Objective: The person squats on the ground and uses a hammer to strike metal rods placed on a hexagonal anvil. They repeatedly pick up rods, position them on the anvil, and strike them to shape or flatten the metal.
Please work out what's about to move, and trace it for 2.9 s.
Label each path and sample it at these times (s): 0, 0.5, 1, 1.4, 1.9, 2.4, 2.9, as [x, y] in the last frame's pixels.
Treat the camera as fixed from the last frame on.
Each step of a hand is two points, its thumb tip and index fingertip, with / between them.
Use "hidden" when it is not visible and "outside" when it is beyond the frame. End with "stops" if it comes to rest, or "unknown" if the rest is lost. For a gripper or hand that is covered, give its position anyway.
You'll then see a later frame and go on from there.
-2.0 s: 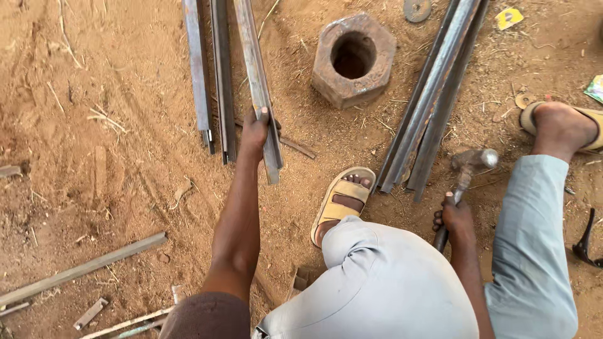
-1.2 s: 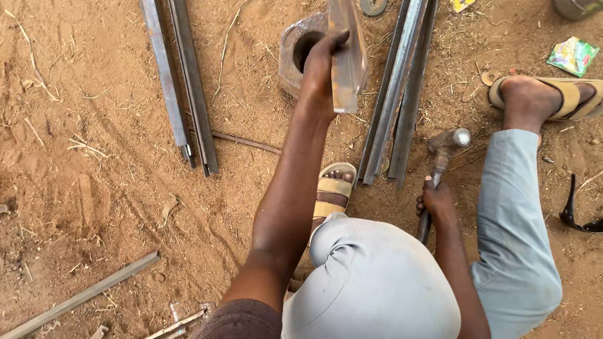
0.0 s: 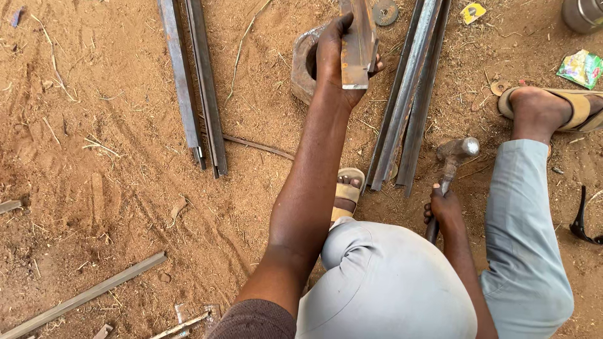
rusty steel angle bar: [358, 33] [378, 27] [381, 77] [382, 106] [372, 102] [366, 46] [373, 17]
metal hammer: [446, 179] [448, 177] [459, 191] [451, 189] [444, 191] [447, 187] [453, 179]
left hand: [344, 19]/[363, 23] [346, 21]/[378, 30] unknown
right hand: [436, 189]/[432, 196] [436, 184]/[431, 195] [458, 191]/[448, 201] [445, 197]/[440, 203] [438, 197]/[433, 207] [441, 196]/[437, 201] [446, 188]/[441, 196]

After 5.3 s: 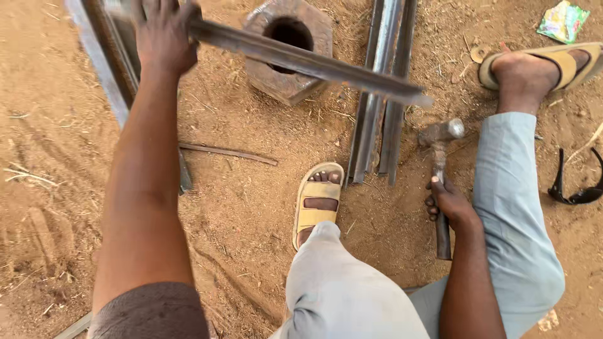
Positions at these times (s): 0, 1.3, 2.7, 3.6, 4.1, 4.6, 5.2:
rusty steel angle bar: hidden outside [299, 30] [294, 39] [289, 32] [291, 55] [279, 4]
metal hammer: [439, 171] [432, 154] outside outside [374, 27] [328, 65] [344, 129]
right hand: [433, 181]/[428, 189] [425, 165]/[421, 174] outside outside [381, 70]/[380, 79] [327, 75]/[334, 81] [336, 136]/[346, 145]

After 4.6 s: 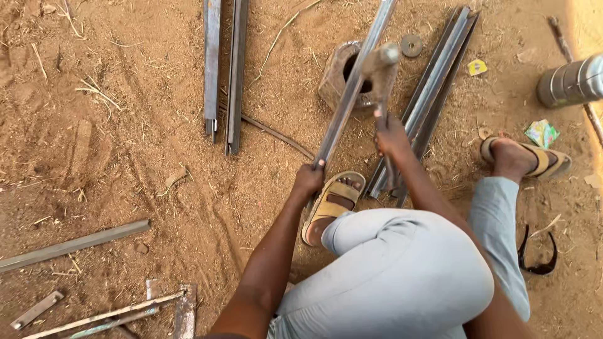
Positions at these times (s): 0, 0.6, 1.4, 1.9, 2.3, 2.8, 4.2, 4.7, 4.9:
rusty steel angle bar: [353, 87] [373, 46] [391, 38] [404, 51] [409, 46] [359, 78] [377, 70] [352, 89] [346, 102]
metal hammer: [382, 102] [370, 158] [367, 165] [365, 166] [367, 166] [381, 159] [567, 18] [569, 20] [578, 17]
left hand: [323, 154]/[322, 172] [371, 77]/[381, 84] [384, 30]/[401, 39] [375, 12]/[394, 30] [383, 5]/[401, 20] [348, 123]/[343, 129] [334, 138]/[325, 142] [310, 171]/[299, 174] [301, 178]/[292, 187]
right hand: [380, 108]/[380, 116] [364, 160]/[366, 172] [362, 171]/[360, 178] [511, 133]/[512, 143] [509, 134]/[510, 143] [508, 125]/[504, 130] [517, 36]/[531, 12] [548, 60]/[542, 46] [530, 39]/outside

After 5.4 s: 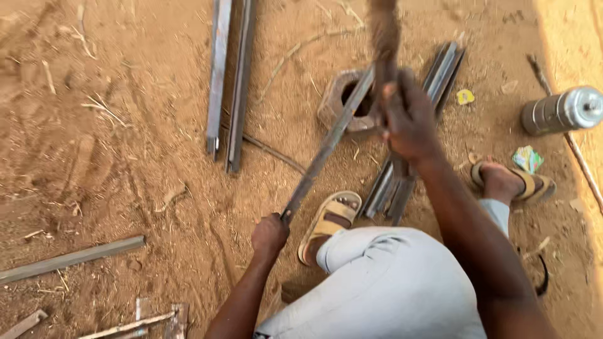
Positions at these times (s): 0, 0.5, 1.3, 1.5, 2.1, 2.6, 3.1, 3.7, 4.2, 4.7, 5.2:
rusty steel angle bar: [329, 141] [323, 147] [383, 67] [384, 65] [384, 67] [403, 71] [397, 73] [403, 82] [400, 80] [370, 105] [355, 101]
metal hammer: [386, 61] [382, 110] [362, 191] [357, 191] [354, 190] [351, 208] [346, 212] [346, 215] [347, 210] [350, 197] [412, 167]
left hand: [288, 212]/[277, 225] [291, 209]/[281, 221] [380, 79]/[391, 86] [380, 74]/[392, 80] [382, 67]/[398, 76] [384, 64]/[413, 79] [396, 72]/[404, 86] [401, 80]/[413, 88] [400, 74]/[409, 88] [368, 121]/[375, 131] [337, 144]/[339, 155]
right hand: [391, 86]/[383, 88] [376, 129]/[374, 135] [487, 158]/[490, 170] [481, 163]/[485, 173] [483, 164]/[493, 173] [481, 167]/[496, 173] [480, 169]/[500, 174] [344, 221]/[355, 213] [345, 220]/[353, 214] [345, 211]/[345, 212] [404, 197]/[399, 195]

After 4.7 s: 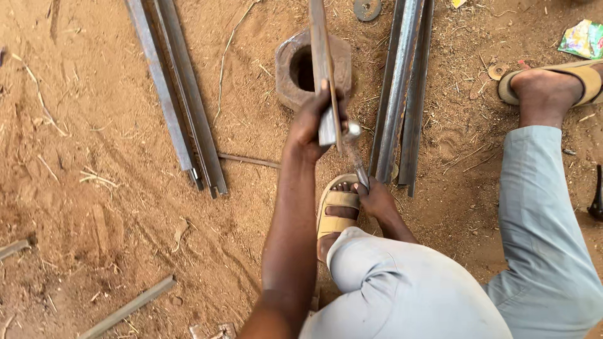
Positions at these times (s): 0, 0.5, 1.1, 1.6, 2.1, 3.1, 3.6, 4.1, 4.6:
rusty steel angle bar: [323, 66] [321, 60] [322, 53] [323, 70] [321, 58] [305, 25] [311, 30] [332, 34] [340, 13]
metal hammer: [359, 167] [405, 118] [363, 83] [458, 11] [384, 125] [362, 160] stops
left hand: [328, 86]/[343, 94] [319, 118]/[327, 128] [320, 101]/[329, 127] [324, 133]/[329, 154] [324, 126]/[334, 137] [294, 23]/[322, 26] [289, 15]/[327, 16] [308, 30]/[332, 23] outside
right hand: [357, 185]/[361, 184] [405, 159]/[401, 157] [360, 112]/[368, 113] [395, 62]/[409, 45] [381, 140]/[381, 154] [357, 176]/[361, 176] [356, 175]/[360, 175] [356, 173]/[361, 176] [357, 172]/[363, 172]

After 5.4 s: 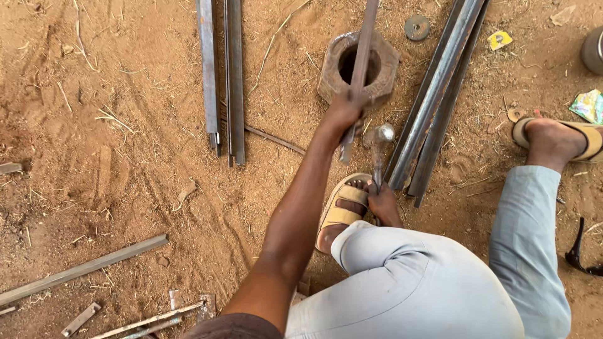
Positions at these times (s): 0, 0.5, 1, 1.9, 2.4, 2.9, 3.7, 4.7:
rusty steel angle bar: [361, 64] [370, 61] [377, 57] [370, 73] [350, 68] [361, 78] [368, 48] [353, 69]
metal hammer: [379, 168] [390, 164] [594, 27] [458, 52] [580, 40] [372, 94] [385, 159] [393, 158]
left hand: [373, 96]/[368, 101] [364, 130]/[352, 124] [371, 132]/[362, 127] [350, 165]/[341, 160] [358, 159]/[342, 153] [361, 148]/[348, 143] [360, 43]/[388, 57] [351, 132]/[354, 137]
right hand: [369, 177]/[368, 184] [385, 178]/[383, 179] [584, 46]/[570, 25] [424, 86]/[444, 76] [572, 80]/[520, 76] [386, 80]/[386, 109] [526, 111]/[533, 123] [514, 113]/[515, 123]

